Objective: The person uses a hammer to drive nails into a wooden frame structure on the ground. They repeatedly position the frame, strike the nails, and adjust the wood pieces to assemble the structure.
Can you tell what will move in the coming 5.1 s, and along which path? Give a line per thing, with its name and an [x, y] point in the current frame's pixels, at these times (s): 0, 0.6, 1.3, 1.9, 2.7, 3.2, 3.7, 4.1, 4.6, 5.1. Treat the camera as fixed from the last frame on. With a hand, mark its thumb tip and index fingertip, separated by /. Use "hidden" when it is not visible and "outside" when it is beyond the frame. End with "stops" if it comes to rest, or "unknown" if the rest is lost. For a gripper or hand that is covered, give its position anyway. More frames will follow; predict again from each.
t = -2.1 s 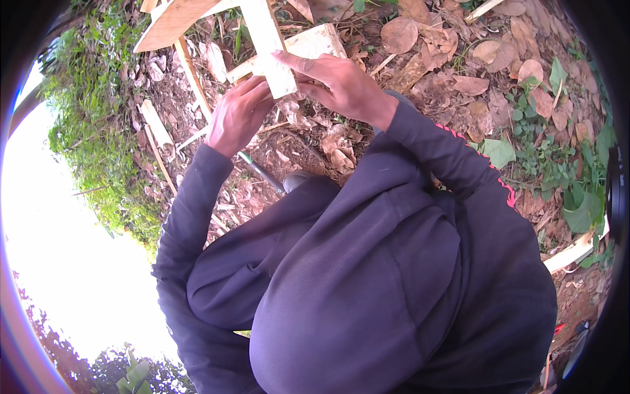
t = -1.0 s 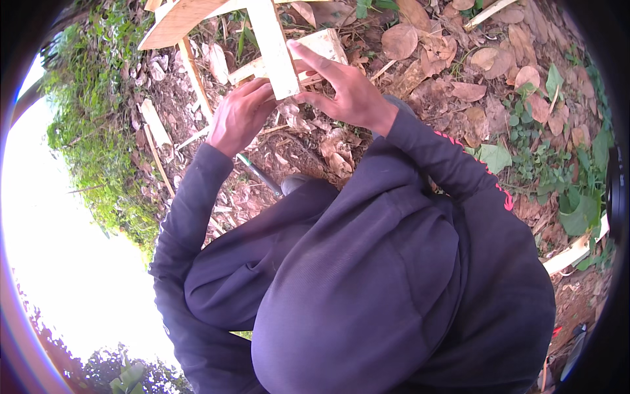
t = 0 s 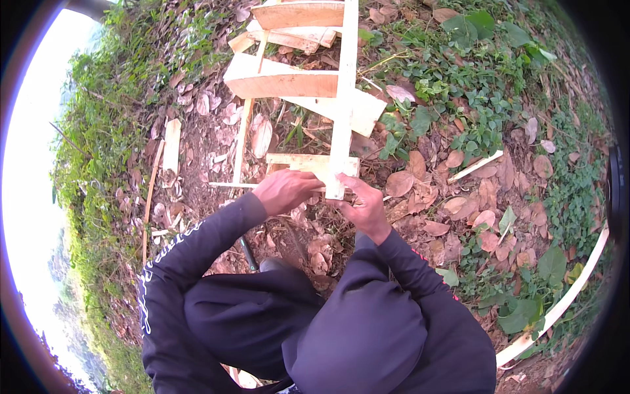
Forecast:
wooden frame with curved rails and cross panels: [293, 87] [301, 92] [320, 92] [327, 95] [341, 85] stops
left hand: [314, 195]/[318, 186] [332, 196]/[338, 184] [342, 188]/[339, 184] [333, 203]/[337, 200] [345, 189]/[343, 184] [343, 184]/[340, 181] [340, 183]/[338, 180] [338, 185]/[335, 181] [335, 185]/[333, 183] [304, 188]/[304, 175]
right hand: [337, 201]/[338, 174] [354, 198]/[362, 169] [368, 193]/[375, 162] [367, 194]/[371, 164] [374, 183]/[381, 148] [375, 185]/[381, 151] [377, 184]/[380, 153] [370, 188]/[378, 153] [371, 192]/[380, 156] [376, 185]/[383, 155]

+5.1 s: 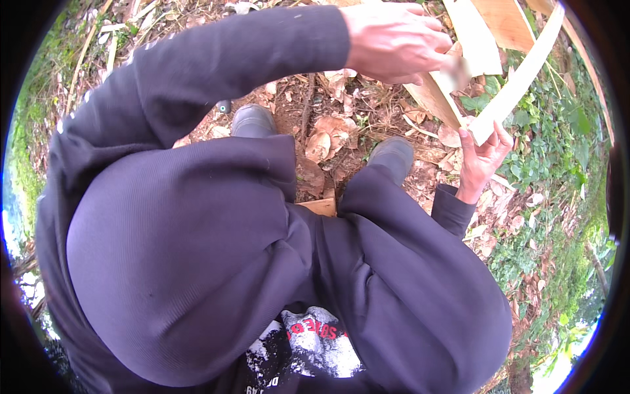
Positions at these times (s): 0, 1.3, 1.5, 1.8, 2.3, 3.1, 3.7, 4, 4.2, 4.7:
wooden frame with curved rails and cross panels: [502, 30] [487, 7] stops
thick pale wooden stick: hidden [107, 67] [107, 67] [107, 67] [105, 78] [98, 83] stops
thin pale wooden stick: hidden [100, 31] [100, 31] [100, 31] [100, 31] [116, 44] [114, 38] [114, 38] [121, 36] [108, 41]
left hand: [430, 74]/[446, 65] [150, 90]/[151, 82] [164, 70]/[163, 61] [159, 64]/[161, 61] [134, 33]/[133, 31] [135, 36]/[132, 42] [156, 21]/[155, 19] [136, 43]/[135, 35] [135, 47]/[127, 37] [131, 52]/[124, 37]
right hand: [461, 131]/[495, 122] [495, 146]/[506, 131] [494, 144]/[504, 129] [490, 148]/[504, 132] stops

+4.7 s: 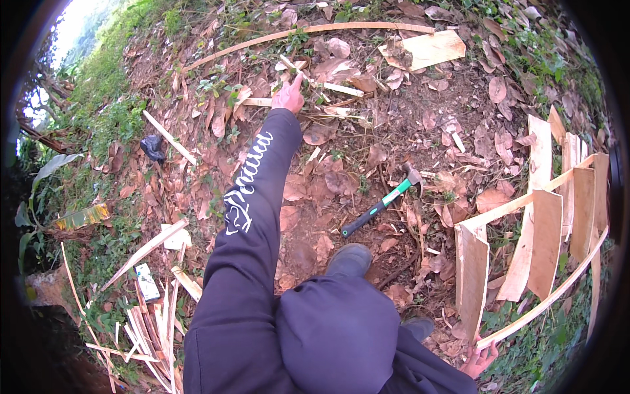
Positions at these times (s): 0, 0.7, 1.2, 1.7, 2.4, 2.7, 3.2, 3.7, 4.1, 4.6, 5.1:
small flat wooden board: [176, 237] [176, 237] [176, 237] [176, 237] [176, 237] [176, 237] [178, 234] [190, 227] [381, 247] [440, 321] [446, 328]
thick pale wooden stick: [264, 102] [280, 125] [294, 155] stops
left hand: [296, 94]/[300, 73] [289, 141]/[293, 131] [202, 225]/[199, 223] [206, 273]/[199, 268] [186, 244]/[188, 246] [184, 241]/[186, 245] [183, 240]/[187, 245] [195, 226]/[199, 223] [321, 255]/[329, 241] [396, 278]/[414, 266] [439, 314]/[440, 301]
right hand: [480, 349]/[494, 341] [485, 347]/[496, 339] [495, 332]/[505, 323] [495, 328]/[503, 318] [497, 334]/[504, 326] [496, 334]/[502, 325] [492, 337]/[497, 329] [490, 338]/[495, 329] [529, 335]/[540, 324] [455, 320]/[463, 310] [451, 321]/[458, 311]

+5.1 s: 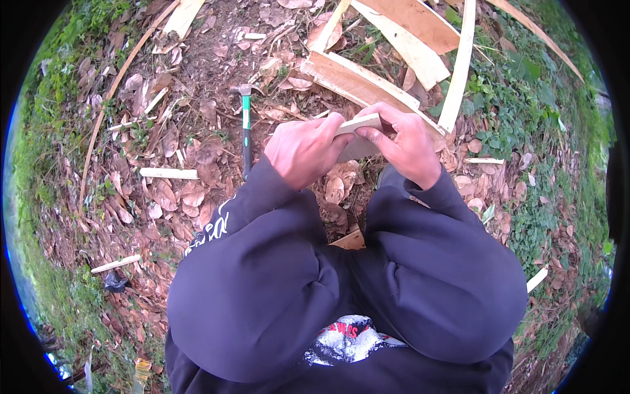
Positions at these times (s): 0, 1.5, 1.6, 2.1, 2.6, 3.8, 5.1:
green and black claw hammer: [246, 123] [247, 114] [243, 120] [199, 140] [245, 162] [224, 154] [204, 166]
small flat wooden board: [354, 138] [309, 142] [308, 139] [289, 134] [274, 114] [258, 111] [251, 116]
left hand: [349, 140]/[334, 131] [261, 135]/[258, 135] [250, 148]/[238, 144] [221, 174]/[216, 170] [243, 188]/[238, 185] [235, 181]/[233, 181] [219, 192]/[224, 197]
right hand: [364, 132]/[360, 120] [324, 155]/[315, 137] [318, 148]/[311, 132] [318, 139]/[319, 124] [299, 102]/[303, 96] [275, 142]/[263, 117] [271, 120]/[265, 97]

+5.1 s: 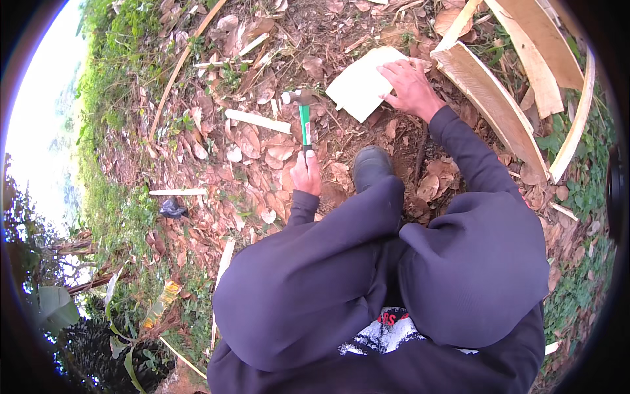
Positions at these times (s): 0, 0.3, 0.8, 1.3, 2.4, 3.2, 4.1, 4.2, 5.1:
green and black claw hammer: [305, 126] [296, 104] [330, 93] stops
small flat wooden board: [364, 84] [363, 87] [378, 107] [399, 116] [391, 125] [382, 97] [382, 131] [382, 131] [377, 125]
pointed wood splinter: hidden hidden hidden hidden hidden hidden [409, 169] [412, 170] [453, 133]
left hand: [313, 153]/[315, 158] [303, 133]/[299, 138] [350, 98]/[344, 89] [394, 106]/[385, 98] [387, 99]/[377, 79] [396, 78]/[383, 56] [396, 115]/[382, 101] [394, 115]/[384, 100] [431, 148]/[426, 146]
right hand: [385, 94]/[382, 68] [374, 82]/[362, 59] [401, 100]/[398, 83] [405, 108]/[410, 105] [399, 103]/[401, 95] [410, 84]/[409, 66] [422, 174]/[424, 168] [427, 176]/[431, 172] [460, 156]/[466, 154]

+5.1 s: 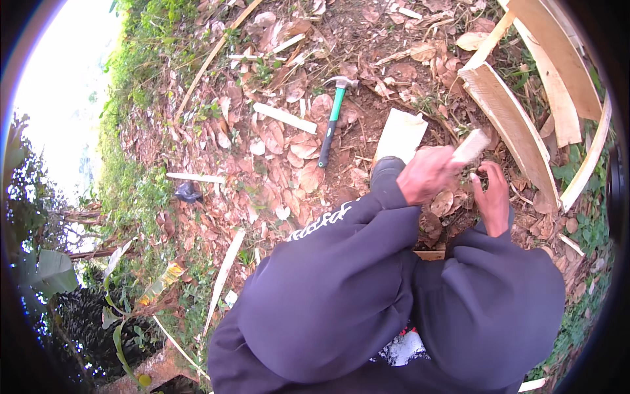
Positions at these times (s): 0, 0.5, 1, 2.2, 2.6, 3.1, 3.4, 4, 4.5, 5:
green and black claw hammer: [334, 118] [334, 118] [336, 108] [340, 106] [358, 110] [351, 106] [306, 104] [334, 95] [336, 83] [336, 83]
pointed wood splinter: [469, 148] [438, 156] [396, 84] [379, 93] [383, 91] [370, 82] [376, 49] [376, 49] [376, 49] [374, 44]
left hand: [447, 162]/[443, 159] [430, 157]/[417, 164] [340, 134]/[326, 129] [347, 136]/[345, 132] [362, 140]/[358, 134] [357, 137]/[353, 134] [339, 126]/[341, 130] [337, 125]/[329, 121] [307, 140]/[303, 144] [379, 55]/[363, 53]
right hand: [474, 173]/[481, 171] [448, 158]/[446, 152] [415, 89]/[416, 83] [401, 84]/[408, 85] [402, 87]/[406, 84] [397, 80]/[399, 72] [445, 104]/[443, 102] [445, 136]/[443, 132] [569, 262]/[560, 266] [546, 35]/[536, 28]

